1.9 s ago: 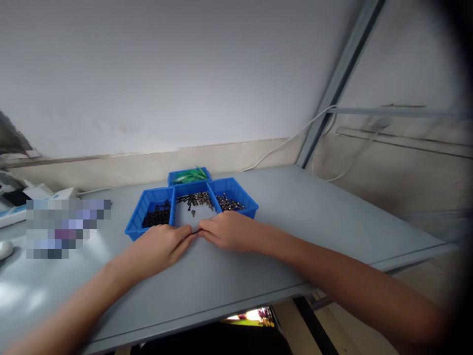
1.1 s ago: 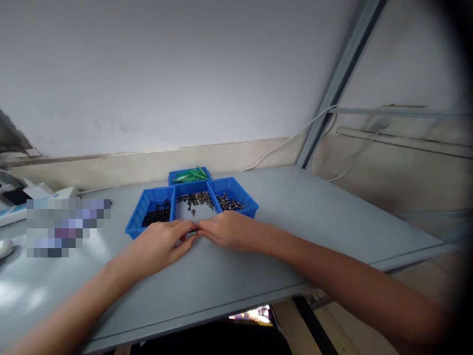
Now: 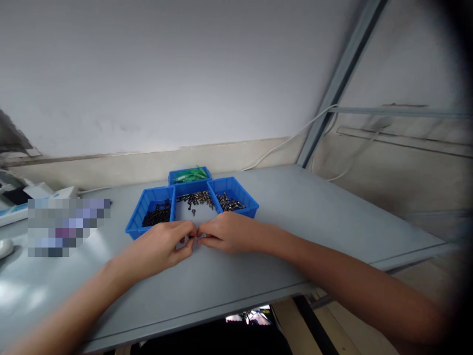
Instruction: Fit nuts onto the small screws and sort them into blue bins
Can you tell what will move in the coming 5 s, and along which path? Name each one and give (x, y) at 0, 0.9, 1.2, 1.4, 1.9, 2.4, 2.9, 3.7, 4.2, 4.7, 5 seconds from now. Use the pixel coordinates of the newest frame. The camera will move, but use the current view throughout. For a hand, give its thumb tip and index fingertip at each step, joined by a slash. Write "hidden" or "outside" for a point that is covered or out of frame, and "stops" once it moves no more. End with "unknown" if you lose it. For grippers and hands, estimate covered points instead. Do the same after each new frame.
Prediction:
small black screw: (197, 237) (198, 237) (198, 235) (196, 236) (196, 232) (160, 205) hidden hidden hidden hidden hidden
small black screw with metal nut: (194, 212) (194, 212) (194, 212) (194, 212) (194, 212) hidden hidden hidden (194, 240) stops
left hand: (190, 242)/(191, 244) (197, 243)/(196, 246) (194, 241)/(192, 245) (193, 240)/(188, 250) (193, 236)/(195, 235) (154, 209)/(152, 213) (190, 197)/(179, 206) (186, 244)/(181, 248) (193, 245)/(190, 244) stops
right hand: (203, 242)/(205, 242) (202, 239)/(205, 242) (203, 236)/(206, 239) (201, 237)/(207, 238) (201, 234)/(204, 239) (196, 236)/(191, 231) (195, 235)/(194, 234) (203, 234)/(197, 242) (201, 241)/(200, 241) stops

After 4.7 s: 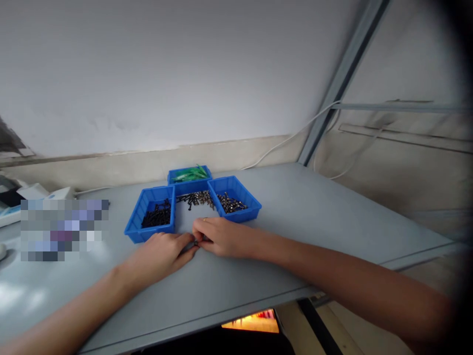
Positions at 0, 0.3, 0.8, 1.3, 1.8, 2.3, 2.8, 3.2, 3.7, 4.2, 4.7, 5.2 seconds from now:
right hand: (202, 243)/(201, 243) (202, 246)/(200, 243) (200, 243)/(204, 244) (200, 242)/(203, 244) (201, 241)/(204, 242) (204, 241)/(203, 243) (204, 243)/(212, 245) (196, 248)/(205, 250) (197, 246)/(202, 247) (197, 255)/(206, 248) (203, 247)/(205, 243) (201, 247)/(204, 245)

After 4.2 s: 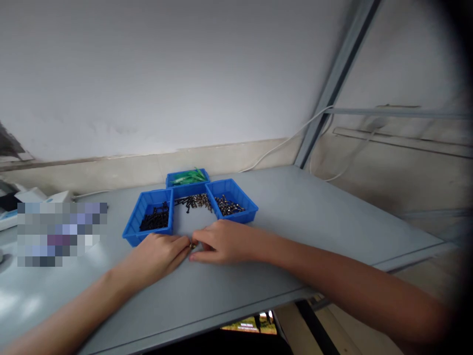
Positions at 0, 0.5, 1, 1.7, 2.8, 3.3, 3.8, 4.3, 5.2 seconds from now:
left hand: (188, 251)/(183, 256) (190, 250)/(189, 254) (189, 250)/(189, 253) (191, 249)/(184, 254) (190, 248)/(183, 254) (189, 247)/(182, 251) (187, 247)/(181, 253) (189, 245)/(184, 249) (190, 246)/(190, 243)
right hand: (194, 257)/(203, 251) (200, 250)/(203, 246) (199, 250)/(201, 247) (198, 249)/(202, 247) (198, 249)/(203, 248) (198, 242)/(203, 243) (194, 246)/(203, 244) (200, 243)/(206, 243) (200, 240)/(204, 252)

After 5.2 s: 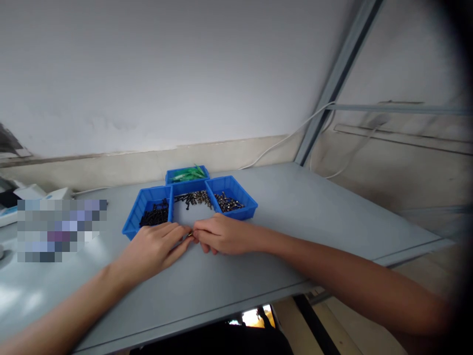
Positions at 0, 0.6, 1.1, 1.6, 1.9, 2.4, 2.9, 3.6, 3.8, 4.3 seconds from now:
small black screw with metal nut: (191, 233) (191, 234) (191, 238) (191, 236) (193, 239) (192, 237) (190, 237) (197, 215) (216, 193) hidden
left hand: (189, 242)/(189, 239) (188, 242)/(191, 236) (191, 245)/(182, 249) (190, 244)/(180, 247) (191, 245)/(184, 245) (190, 244)/(186, 242) (189, 244)/(182, 249) (189, 244)/(180, 248) (191, 250)/(183, 256) (191, 255)/(183, 262)
right hand: (199, 236)/(203, 248) (200, 236)/(203, 246) (195, 244)/(205, 245) (197, 239)/(201, 242) (198, 240)/(201, 244) (196, 238)/(200, 240) (196, 240)/(201, 240) (202, 220)/(204, 221) (220, 196)/(224, 199) (195, 239)/(192, 240)

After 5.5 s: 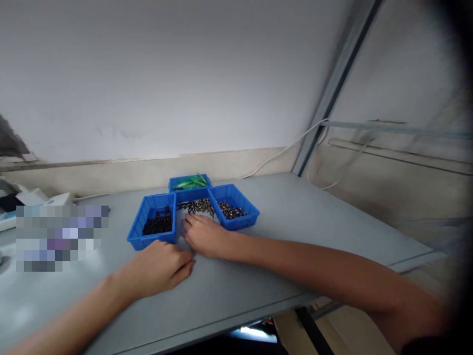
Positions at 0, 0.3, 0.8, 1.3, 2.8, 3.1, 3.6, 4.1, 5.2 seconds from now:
small black screw: (186, 217) (192, 236) (197, 249) (196, 246) stops
left hand: (190, 264)/(182, 275) (191, 264)/(183, 274) (192, 254)/(185, 257) (192, 252)/(183, 260) (190, 250)/(187, 251) (191, 251)/(187, 251) (192, 248)/(188, 248) (190, 247)/(188, 249) (191, 250)/(184, 254)
right hand: (184, 235)/(183, 226) (199, 245)/(199, 250) (204, 247)/(193, 246) (200, 247)/(203, 249) (196, 245)/(203, 249) (197, 245)/(204, 253) (200, 244)/(208, 254) (201, 244)/(197, 248) (199, 244)/(199, 250)

